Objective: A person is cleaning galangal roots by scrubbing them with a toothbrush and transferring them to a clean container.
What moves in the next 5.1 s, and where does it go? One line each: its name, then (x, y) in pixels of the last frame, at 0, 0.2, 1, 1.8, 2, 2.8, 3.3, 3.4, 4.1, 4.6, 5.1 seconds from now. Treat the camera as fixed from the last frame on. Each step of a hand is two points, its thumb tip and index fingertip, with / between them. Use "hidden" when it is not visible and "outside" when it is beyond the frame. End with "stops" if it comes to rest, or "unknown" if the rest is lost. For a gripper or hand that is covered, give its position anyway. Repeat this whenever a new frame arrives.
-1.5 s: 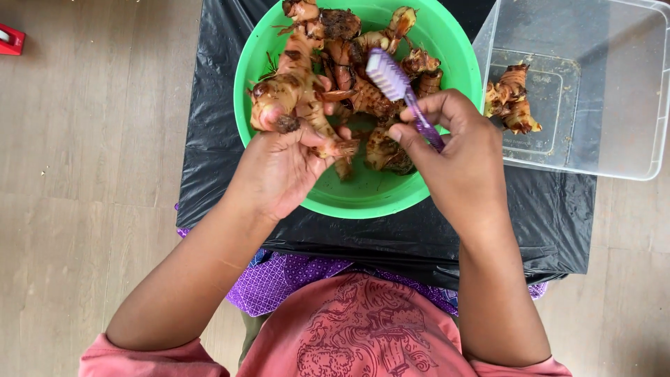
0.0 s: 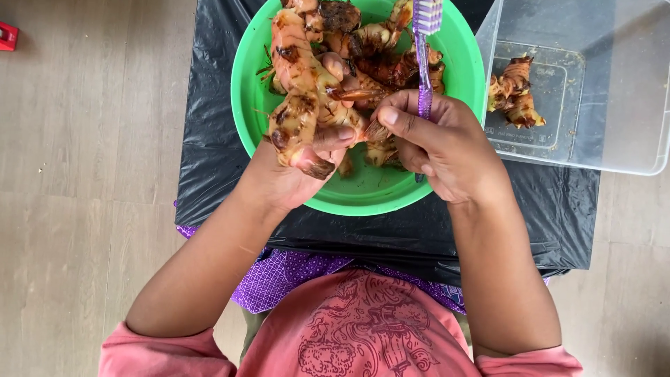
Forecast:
purple toothbrush: (423, 73) (444, 59) (418, 142) (415, 108) (413, 105) (399, 102) (375, 130) (394, 122) (384, 121) (415, 112) (417, 118)
large branched galangal root: (312, 96) (327, 103) (318, 124) (316, 98) (316, 95) (323, 108) (316, 109) (322, 109) (326, 127) (338, 139) (362, 148)
left hand: (348, 147)/(347, 86) (314, 159)/(350, 66) (290, 140)/(329, 123) (309, 128)/(300, 69) (318, 126)/(298, 70) (326, 139)/(306, 81) (324, 135)/(309, 99) (328, 138)/(309, 105) (326, 154)/(313, 130) (311, 145)/(328, 128) (343, 171)/(349, 153)
right hand: (391, 115)/(387, 113) (403, 96)/(400, 97) (455, 149)/(447, 141) (449, 142)/(442, 117) (444, 148)/(442, 121) (429, 149)/(428, 116) (404, 171)/(401, 143) (425, 154)/(418, 130) (426, 149)/(413, 129) (443, 147)/(442, 126) (441, 151)/(442, 129)

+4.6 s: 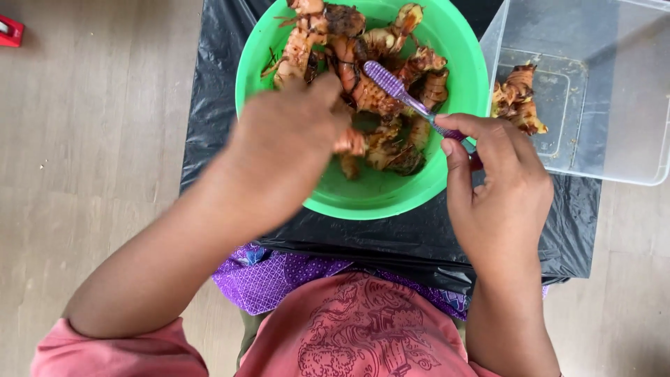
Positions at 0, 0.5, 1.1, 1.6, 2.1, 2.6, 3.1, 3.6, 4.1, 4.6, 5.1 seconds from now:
purple toothbrush: (420, 109) (421, 115) (434, 106) (427, 109) (430, 113) (371, 135) (364, 139) (386, 139) (382, 134) (404, 129) (422, 120)
large branched galangal root: (340, 136) (364, 145) (369, 120) (343, 137) (330, 101) (316, 99) (324, 107) (324, 134) (322, 136) (320, 129) (321, 126)
left hand: (313, 141)/(330, 124) (345, 169)/(350, 150) (344, 144)/(371, 109) (316, 169)/(330, 124) (337, 146)/(307, 99) (320, 133)/(296, 84) (313, 140)/(286, 76) (293, 143)/(306, 114) (292, 142)/(304, 112) (299, 150)/(290, 114) (303, 148)/(288, 110)
right hand: (448, 145)/(447, 124) (446, 149)/(447, 126) (460, 144)/(464, 125) (453, 147)/(455, 126) (454, 155)/(457, 131) (405, 186)/(398, 152) (394, 181)/(387, 154) (422, 184)/(419, 159) (419, 172)/(412, 148) (428, 177)/(427, 145) (448, 171)/(445, 138)

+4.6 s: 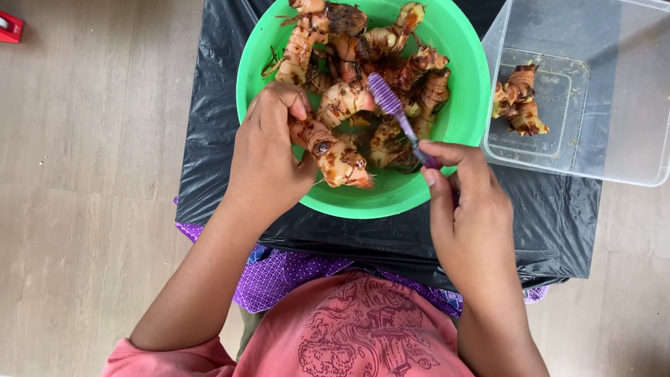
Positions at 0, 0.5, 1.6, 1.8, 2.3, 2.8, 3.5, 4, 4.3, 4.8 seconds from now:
purple toothbrush: (408, 131) (426, 122) (422, 136) (401, 164) (437, 131) (443, 133) (444, 137) (441, 142) (439, 145) (429, 148)
large branched galangal root: (327, 130) (327, 127) (345, 134) (346, 134) (345, 128) (338, 126) (340, 125) (337, 154) (364, 155) (359, 142)
left hand: (305, 150)/(298, 115) (309, 148)/(296, 111) (346, 170)/(327, 130) (341, 177)/(325, 134) (344, 165)/(325, 120) (309, 151)/(329, 118) (300, 148)/(330, 114) (283, 151)/(322, 136) (337, 145)/(331, 135) (347, 138)/(355, 112)
right hand: (431, 178)/(430, 146) (450, 172)/(448, 140) (453, 169)/(454, 145) (433, 191)/(426, 167) (454, 173)/(463, 149) (465, 170)/(468, 146) (471, 168)/(473, 151) (466, 176)/(470, 155) (462, 177)/(466, 155) (457, 182)/(459, 157)

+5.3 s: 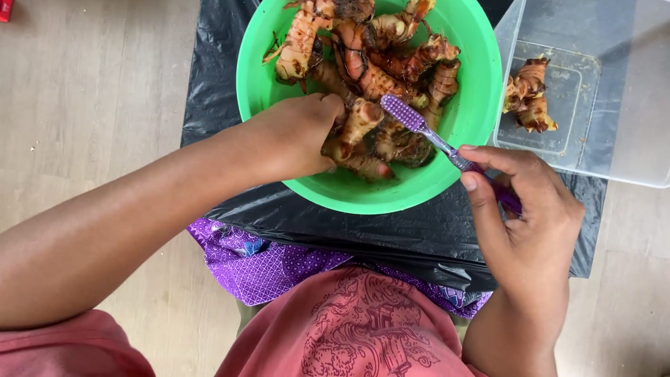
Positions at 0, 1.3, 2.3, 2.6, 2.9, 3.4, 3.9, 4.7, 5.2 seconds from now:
purple toothbrush: (440, 143) (439, 118) stops
large branched galangal root: (351, 136) (331, 79) (323, 74) (323, 73) (327, 73) stops
left hand: (323, 167)/(328, 122) (347, 113)/(315, 76) (344, 107)/(305, 81) (344, 109)/(307, 80) (344, 111)/(309, 82) (345, 111)/(307, 90) stops
right hand: (464, 177)/(473, 153) (451, 160)/(455, 127) (458, 157)/(459, 121) stops

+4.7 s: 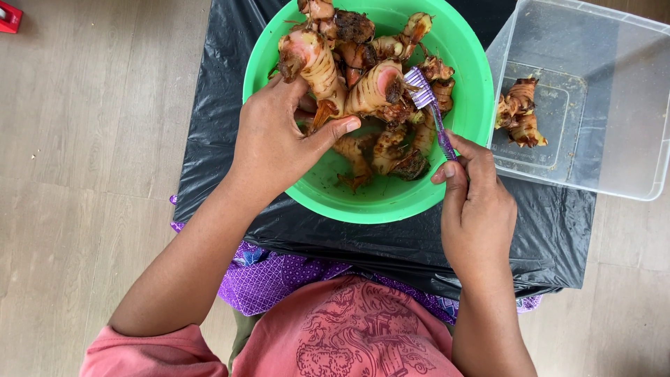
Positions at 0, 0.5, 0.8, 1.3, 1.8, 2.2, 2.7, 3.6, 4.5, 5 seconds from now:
purple toothbrush: (440, 126) (440, 127) (440, 126) (438, 126) (438, 127) (438, 127) (438, 127) (436, 124) (443, 144) (443, 128)
large branched galangal root: (339, 92) (339, 92) (339, 92) (338, 90) (339, 91) (340, 91) (340, 79) (320, 78) (557, 58) (561, 132)
left hand: (352, 127)/(322, 106) (353, 127)/(322, 102) (352, 127)/(322, 104) (350, 126)/(322, 99) (352, 126)/(325, 95) (352, 126)/(325, 95) (349, 121)/(324, 93) (315, 90)/(302, 39) (589, 72)/outside (608, 104)/(587, 91)
right hand: (455, 167)/(454, 137) (454, 168)/(454, 138) (455, 167)/(455, 137) (455, 167)/(453, 137) (455, 168)/(453, 138) (455, 166)/(453, 138) (455, 168)/(452, 138) (451, 165)/(452, 135) (450, 177)/(458, 141) (462, 174)/(475, 143)

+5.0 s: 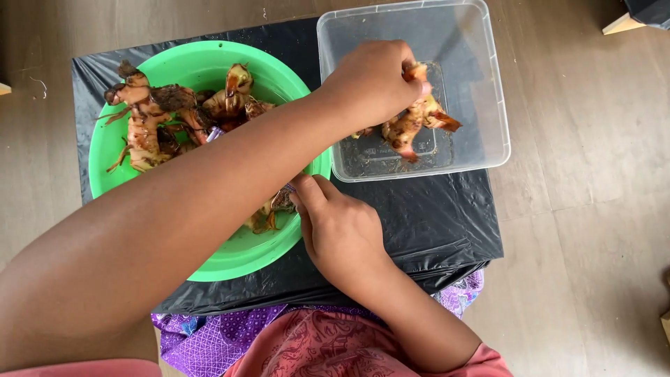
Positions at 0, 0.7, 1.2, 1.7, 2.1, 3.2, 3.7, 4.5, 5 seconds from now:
purple toothbrush: (262, 168) (272, 184) (269, 177) (240, 163) (242, 162) (254, 161) (254, 165) (206, 198) (210, 214)
large branched galangal root: (417, 113) (402, 115) stops
long reddish galangal root: (222, 204) (222, 204) (222, 204) (222, 204) (210, 198) (137, 176) (140, 182) (152, 200) (149, 202)
small knobby galangal root: (363, 130) (356, 120) (345, 137) stops
left hand: (420, 85)/(403, 78) (373, 94)/(368, 69) (379, 107)/(396, 64) (152, 227)/(159, 200) (182, 212)/(195, 176) (144, 199)/(110, 177) (146, 206)/(114, 180) (157, 224)/(93, 204) (156, 226)/(94, 208)
right hand: (302, 200)/(296, 170) (295, 200)/(282, 170) (293, 204)/(280, 168) (274, 199)/(265, 170) (273, 191)/(259, 170) (283, 193)/(275, 166) (283, 198)/(273, 172) (251, 220)/(226, 198) (253, 232)/(230, 213)

